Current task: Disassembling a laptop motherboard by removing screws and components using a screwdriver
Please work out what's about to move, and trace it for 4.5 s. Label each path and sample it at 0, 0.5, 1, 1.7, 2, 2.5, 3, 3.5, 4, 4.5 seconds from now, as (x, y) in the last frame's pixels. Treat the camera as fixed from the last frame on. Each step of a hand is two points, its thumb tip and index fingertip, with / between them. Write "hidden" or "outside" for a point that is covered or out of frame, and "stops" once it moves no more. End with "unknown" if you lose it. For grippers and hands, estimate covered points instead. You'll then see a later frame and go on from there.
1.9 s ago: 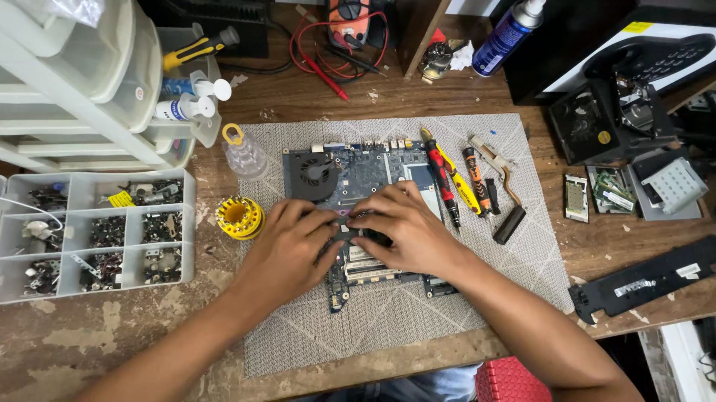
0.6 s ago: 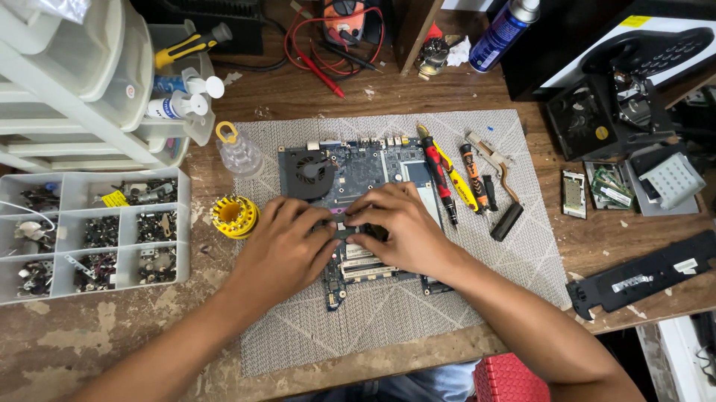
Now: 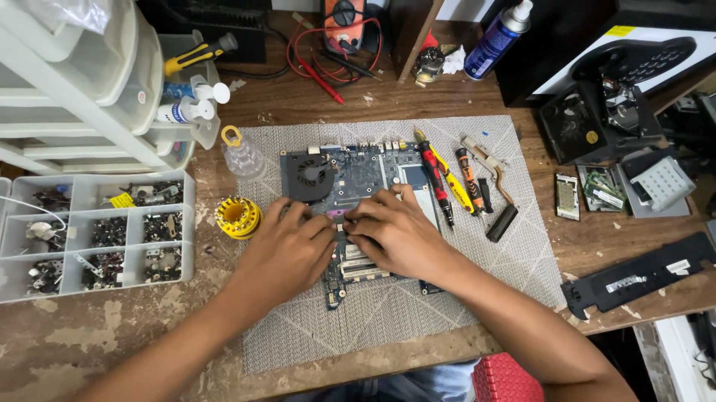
red and black screwdriver: (436, 179) (436, 179) (436, 179) (436, 179) (440, 174) (428, 171) (357, 169) (353, 170) (348, 173) (334, 175)
left hand: (332, 245)/(330, 236) (327, 248)/(330, 239) (316, 252)/(327, 240) (327, 259)/(342, 238) (331, 253)/(343, 241) (328, 259)/(345, 235) (324, 259)/(339, 236) stops
right hand: (353, 238)/(354, 237) (354, 239)/(354, 241) (369, 244)/(357, 242) (435, 201)/(434, 192) (429, 200)/(437, 177) (413, 186)/(439, 97) (359, 192)/(369, 128) (360, 197)/(372, 146) (357, 197)/(367, 153) (344, 201)/(342, 165)

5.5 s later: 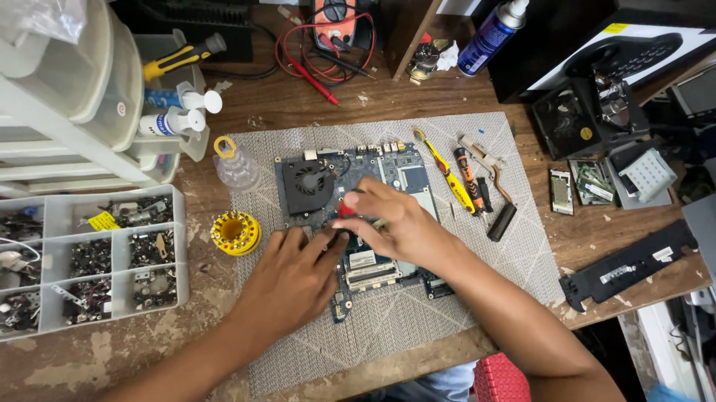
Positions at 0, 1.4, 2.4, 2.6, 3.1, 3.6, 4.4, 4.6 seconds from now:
red and black screwdriver: (348, 208) (388, 187) (435, 178) (446, 187) (438, 176) stops
yellow toothbrush: (446, 171) (446, 171) (446, 171) (446, 171) (446, 159) (432, 180) (371, 229) (372, 229)
left hand: (334, 273)/(342, 234) (344, 275)/(348, 237) (342, 268)/(346, 235) (349, 272)/(346, 227) (341, 266)/(342, 211) (341, 269)/(347, 238) (336, 265)/(332, 203) (338, 264)/(335, 204)
right hand: (339, 226)/(349, 196) (367, 216)/(399, 161) (436, 204)/(416, 154) (438, 209)/(433, 170) (442, 175)/(442, 161) (417, 190)/(412, 182) (371, 231)/(381, 231) (369, 230)/(378, 230)

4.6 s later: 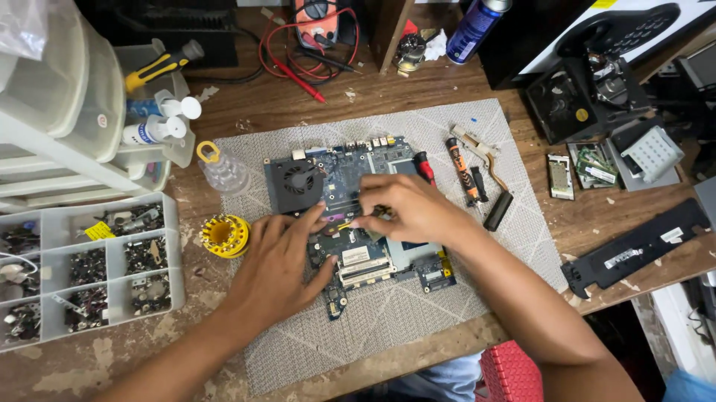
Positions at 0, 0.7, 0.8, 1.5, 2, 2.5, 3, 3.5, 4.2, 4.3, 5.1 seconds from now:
yellow toothbrush: (351, 224) (346, 219) (352, 210) (371, 191) (346, 224) (355, 227) (372, 185) (363, 207) (351, 225) (348, 227) (410, 126)
left hand: (330, 261)/(324, 202) (319, 242)/(309, 246) (316, 244)/(305, 252) (338, 269)/(336, 229) (334, 269)/(327, 215) (331, 263)/(324, 220) (337, 265)/(334, 224) (337, 264)/(334, 217) (330, 264)/(322, 206) (329, 265)/(321, 207) (329, 255)/(308, 265)
right hand: (359, 226)/(369, 225) (360, 219)/(368, 219) (365, 209)/(372, 211) (374, 192)/(398, 192) (359, 222)/(368, 220) (366, 224)/(377, 225) (374, 185)/(397, 190) (371, 206)/(393, 206) (361, 224)/(374, 223) (354, 227)/(370, 228) (412, 136)/(418, 134)

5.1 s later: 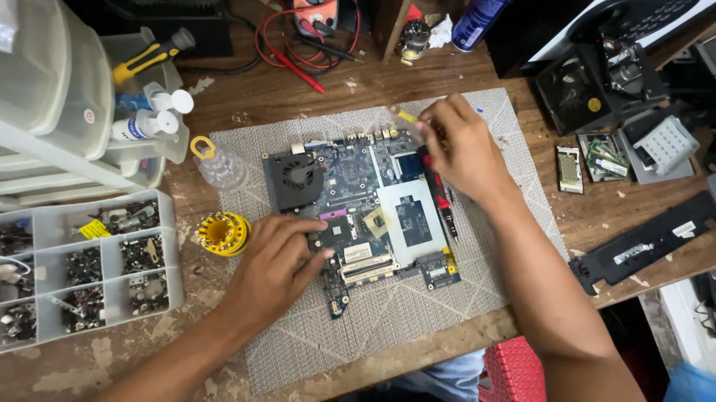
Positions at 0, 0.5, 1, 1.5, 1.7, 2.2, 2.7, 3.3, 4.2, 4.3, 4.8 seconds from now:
yellow toothbrush: (414, 119) (392, 168) (366, 208) (353, 224) (350, 222) (358, 228) (343, 224) (384, 178) (457, 153) stops
left hand: (330, 254)/(308, 264) (340, 261)/(335, 232) (337, 263)/(335, 237) (324, 247)/(327, 243) (321, 244)/(328, 232) (301, 235)/(318, 216) (283, 251)/(307, 217) (329, 265)/(331, 239) (335, 253)/(339, 247) (336, 249)/(339, 245) (341, 239)/(342, 227)
right hand: (416, 130)/(422, 127) (398, 170)/(403, 168) (379, 209)/(380, 204) (365, 223)/(377, 223) (363, 223)/(374, 223) (370, 227)/(382, 228) (355, 228)/(363, 229) (396, 181)/(402, 183) (416, 187)/(406, 177) (396, 223)/(383, 208) (390, 233)/(384, 215)

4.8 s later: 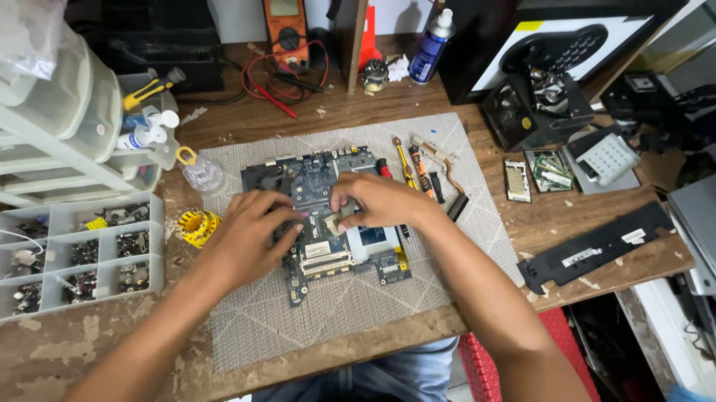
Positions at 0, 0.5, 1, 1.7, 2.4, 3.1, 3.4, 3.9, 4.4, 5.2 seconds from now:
left hand: (297, 231)/(299, 221) (309, 213)/(311, 204) (321, 230)/(317, 219) (325, 217)/(325, 213) (321, 223)/(322, 216) (321, 228)/(319, 221) (327, 230)/(323, 218) (313, 223)/(316, 210) (259, 242)/(263, 229) (343, 230)/(350, 225)
right hand: (343, 230)/(339, 214) (342, 217)/(340, 213) (344, 215)/(337, 208) (337, 213)/(335, 215) (335, 213)/(331, 213) (336, 228)/(331, 215) (332, 232)/(331, 214) (401, 196)/(392, 177) (386, 212)/(378, 177) (396, 199)/(392, 180)

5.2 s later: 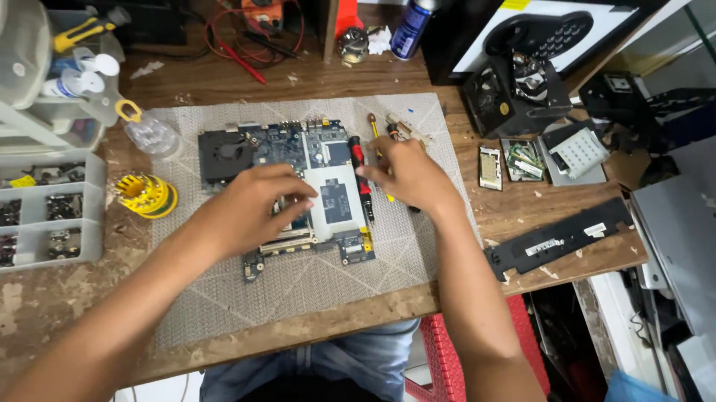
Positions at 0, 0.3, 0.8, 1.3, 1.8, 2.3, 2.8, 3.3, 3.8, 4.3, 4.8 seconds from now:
red and black screwdriver: (361, 176) (361, 172) (329, 171) (261, 198) (286, 177) (382, 166) (396, 176) stops
copper heat pipe heatsink: (409, 134) (409, 134) (409, 134) (409, 134) (409, 134) (409, 134) (409, 134) (434, 161) (436, 159) (446, 156) (463, 139)
left hand: (303, 206)/(312, 202) (301, 192)/(310, 185) (210, 225)/(217, 215) (205, 263)/(209, 249) (214, 246)/(220, 241) (308, 206)/(314, 205) (362, 183)/(367, 172) (375, 179)/(378, 163) (376, 175)/(380, 164) (394, 164)/(398, 152) (389, 161)/(391, 151)
right hand: (364, 179)/(362, 159) (358, 195)/(356, 148) (329, 182)/(339, 104) (263, 218)/(276, 154) (291, 192)/(324, 125) (376, 184)/(366, 132) (412, 155)/(410, 123) (427, 161)/(425, 133) (424, 159)/(422, 138) (422, 167)/(432, 149) (436, 140)/(442, 120)

